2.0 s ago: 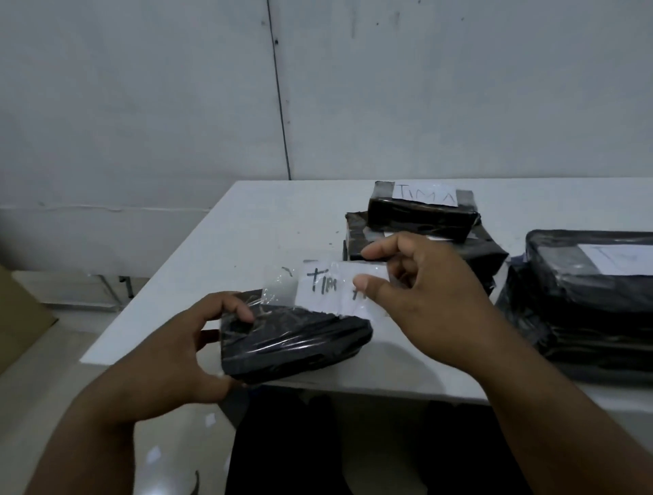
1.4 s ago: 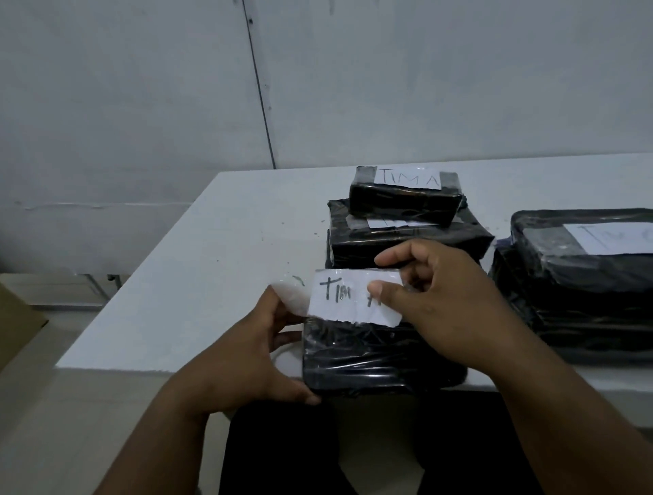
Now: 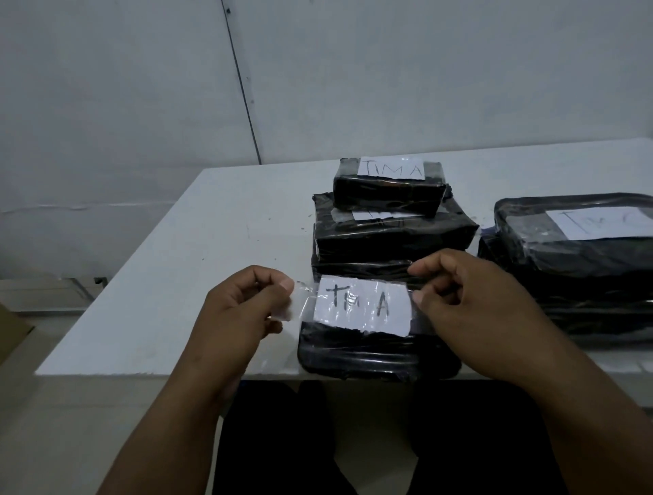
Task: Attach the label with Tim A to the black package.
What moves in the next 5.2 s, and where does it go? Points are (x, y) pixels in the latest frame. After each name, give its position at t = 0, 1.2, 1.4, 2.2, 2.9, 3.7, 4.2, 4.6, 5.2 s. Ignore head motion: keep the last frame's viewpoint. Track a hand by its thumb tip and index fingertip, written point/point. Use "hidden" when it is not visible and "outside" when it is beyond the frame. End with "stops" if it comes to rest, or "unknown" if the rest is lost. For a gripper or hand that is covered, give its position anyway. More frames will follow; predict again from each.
Tim A paper label with clear tape: (362, 305) (347, 287) (347, 286) (338, 276) (339, 278) (323, 269) (318, 279) stops
left hand: (283, 285)/(292, 292) (302, 269)/(282, 261) (304, 267)/(280, 262) (295, 255)/(270, 253) (294, 258)/(269, 255) (283, 252)/(254, 252) (270, 261)/(251, 256) (272, 257)/(253, 253) (281, 263)/(254, 256)
right hand: (415, 290)/(407, 276) (383, 323)/(408, 318) (379, 325)/(409, 321) (377, 320)/(408, 298) (371, 308)/(429, 308) (394, 281)/(405, 305) (392, 281)/(405, 305) (400, 287)/(416, 309) (401, 277)/(410, 293)

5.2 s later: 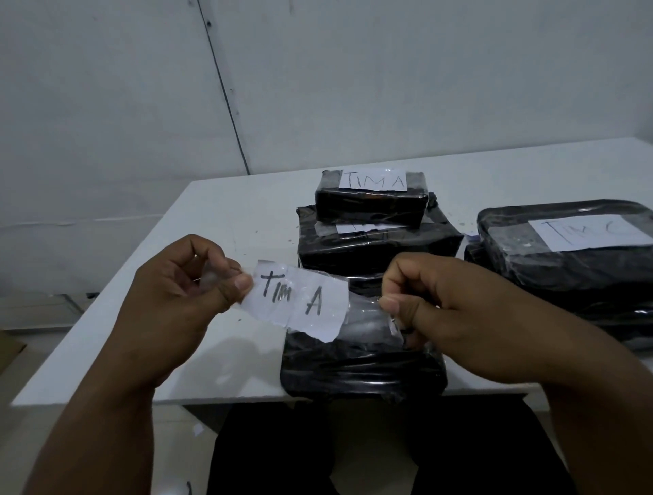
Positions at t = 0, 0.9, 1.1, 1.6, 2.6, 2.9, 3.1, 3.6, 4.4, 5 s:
Tim A paper label with clear tape: (296, 298) (277, 287) (278, 287) (284, 294) (290, 303) (285, 297) (298, 306) (340, 305) (354, 333) (356, 336)
left hand: (259, 284)/(230, 279) (226, 275)/(202, 272) (224, 276)/(202, 269) (233, 282)/(212, 277) (239, 295)/(217, 293) (240, 292)/(213, 292) (247, 301)/(223, 299) (260, 282)/(267, 301) (286, 303)/(280, 326) (291, 313)/(286, 332)
right hand: (380, 298)/(389, 314) (390, 295)/(380, 315) (382, 303)/(376, 318) (390, 299)/(395, 330) (406, 294)/(409, 305) (403, 284)/(394, 295) (398, 295)/(393, 299) (426, 303)/(443, 299) (426, 327)/(441, 298) (427, 329)/(438, 303)

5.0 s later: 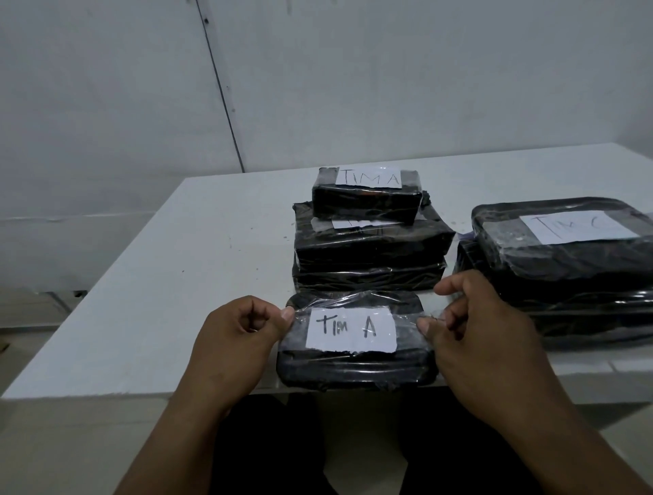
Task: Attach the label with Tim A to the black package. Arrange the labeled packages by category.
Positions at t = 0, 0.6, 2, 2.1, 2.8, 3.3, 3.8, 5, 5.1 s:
small black box labeled Tim A: (366, 194) (366, 194) (366, 194) (366, 194) (366, 194) (366, 194) (368, 187) (341, 288) (343, 300)
left hand: (287, 306)/(283, 324) (286, 314)/(277, 325) (340, 357)/(354, 304) (342, 358)/(347, 300) (357, 368)/(335, 295) (362, 358)/(347, 294) (328, 164)/(316, 167) (299, 302)/(279, 284) (305, 312)/(285, 296)
right hand: (420, 320)/(430, 295) (415, 321)/(434, 323) (351, 363)/(347, 300) (349, 362)/(361, 295) (359, 363)/(394, 287) (366, 360)/(394, 278) (374, 193)/(423, 157) (390, 303)/(386, 275) (392, 300)/(389, 285)

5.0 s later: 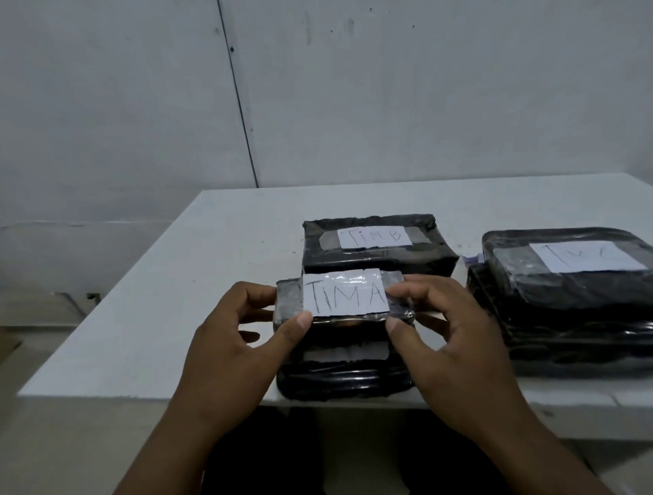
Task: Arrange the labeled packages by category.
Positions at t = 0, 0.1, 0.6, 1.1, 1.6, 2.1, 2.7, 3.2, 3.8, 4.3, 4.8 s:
flat rounded black package: (345, 373) (345, 373) (350, 383) (369, 349) (618, 172) (611, 182) (540, 228) (503, 238) (497, 238) (499, 232) (499, 232)
small black box labeled Tim A: (345, 306) (346, 318) (347, 320) (367, 267) (595, 97) (599, 142) (538, 193) (501, 206) stops
rounded black package labeled Tim C: (576, 267) (576, 267) (576, 267) (576, 267) (576, 267) (576, 267) (576, 267) (576, 267) (576, 267) (576, 267) (521, 278)
left hand: (304, 318)/(286, 299) (309, 328)/(291, 311) (310, 318)/(295, 301) (281, 250)/(299, 239) (531, 66)/(514, 73) (556, 126)/(544, 134) (513, 179)/(502, 188) (488, 193)/(477, 190) (492, 181)/(454, 177) (558, 182)/(524, 180) (466, 222)/(465, 201)
right hand: (391, 323)/(387, 296) (393, 320)/(391, 306) (383, 315)/(398, 289) (430, 263)/(444, 230) outside outside (578, 193)/(591, 168) (545, 236)/(546, 182) (542, 237)/(549, 172) (644, 168)/(631, 160) (549, 220)/(561, 184)

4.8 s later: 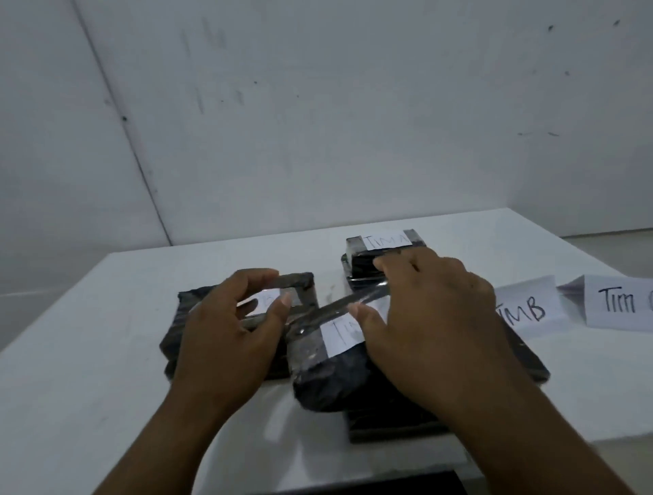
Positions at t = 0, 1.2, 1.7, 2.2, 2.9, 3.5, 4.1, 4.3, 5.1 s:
black package labeled Tim B: (260, 308) (241, 312) (236, 314) (183, 294) (424, 122) (529, 191) (486, 232) (483, 234) (492, 235)
flat rectangular black package: (276, 367) (276, 367) (248, 370) (206, 350) (406, 204) (520, 244) (473, 275) (473, 277) (481, 279)
rounded black package labeled Tim C: (352, 347) (435, 316) stops
left hand: (290, 298)/(285, 279) (191, 309)/(182, 314) (179, 322)/(195, 331) (112, 301)/(125, 298) (338, 136)/(351, 144) (484, 202)/(488, 200) (448, 234)/(461, 229) (454, 243)/(470, 241) (484, 223)/(461, 223)
right hand: (352, 295)/(372, 254) (242, 300)/(300, 274) (263, 312)/(313, 301) (225, 309)/(256, 290) (505, 127)/(543, 87) (582, 180)/(577, 167) (527, 232)/(521, 230) (524, 235)/(521, 232) (522, 223)/(521, 216)

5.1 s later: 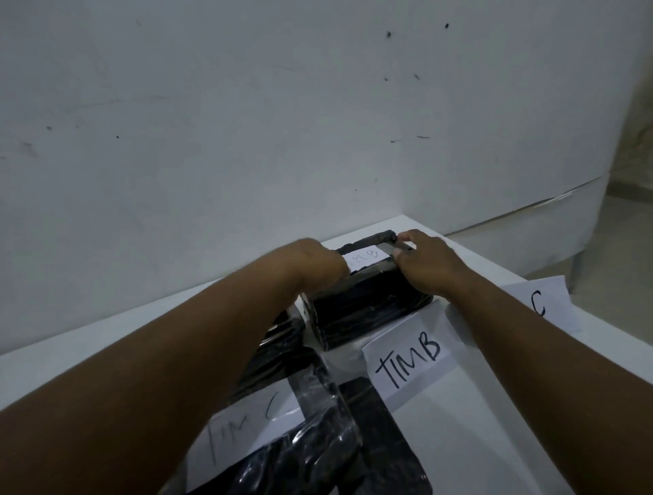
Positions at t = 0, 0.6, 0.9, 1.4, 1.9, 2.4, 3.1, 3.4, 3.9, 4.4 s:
flat rectangular black package: (371, 317) (377, 336) stops
rounded black package labeled Tim C: (265, 434) (254, 439) (256, 448) (187, 444) (305, 196) (474, 131) (480, 205) (463, 212) (444, 218) (442, 215)
large black wrapped box: (377, 449) (377, 449) (324, 484) (288, 444) (340, 277) (453, 220) (485, 267) (468, 272) (451, 277) (450, 273)
left hand: (345, 265)/(326, 266) (209, 467)/(171, 399) outside/(105, 450) outside (182, 267)/(190, 256) (432, 146)/(413, 197) (460, 267)/(434, 211) (442, 264)/(419, 213) (428, 268)/(404, 232) (436, 263)/(422, 223)
right hand: (397, 247)/(398, 236) (301, 414)/(338, 366) (306, 446)/(362, 405) outside/(332, 418) (404, 242)/(458, 201) (520, 138)/(574, 149) (505, 205)/(526, 215) (485, 209)/(504, 224) (467, 214)/(482, 228) (474, 216)/(481, 223)

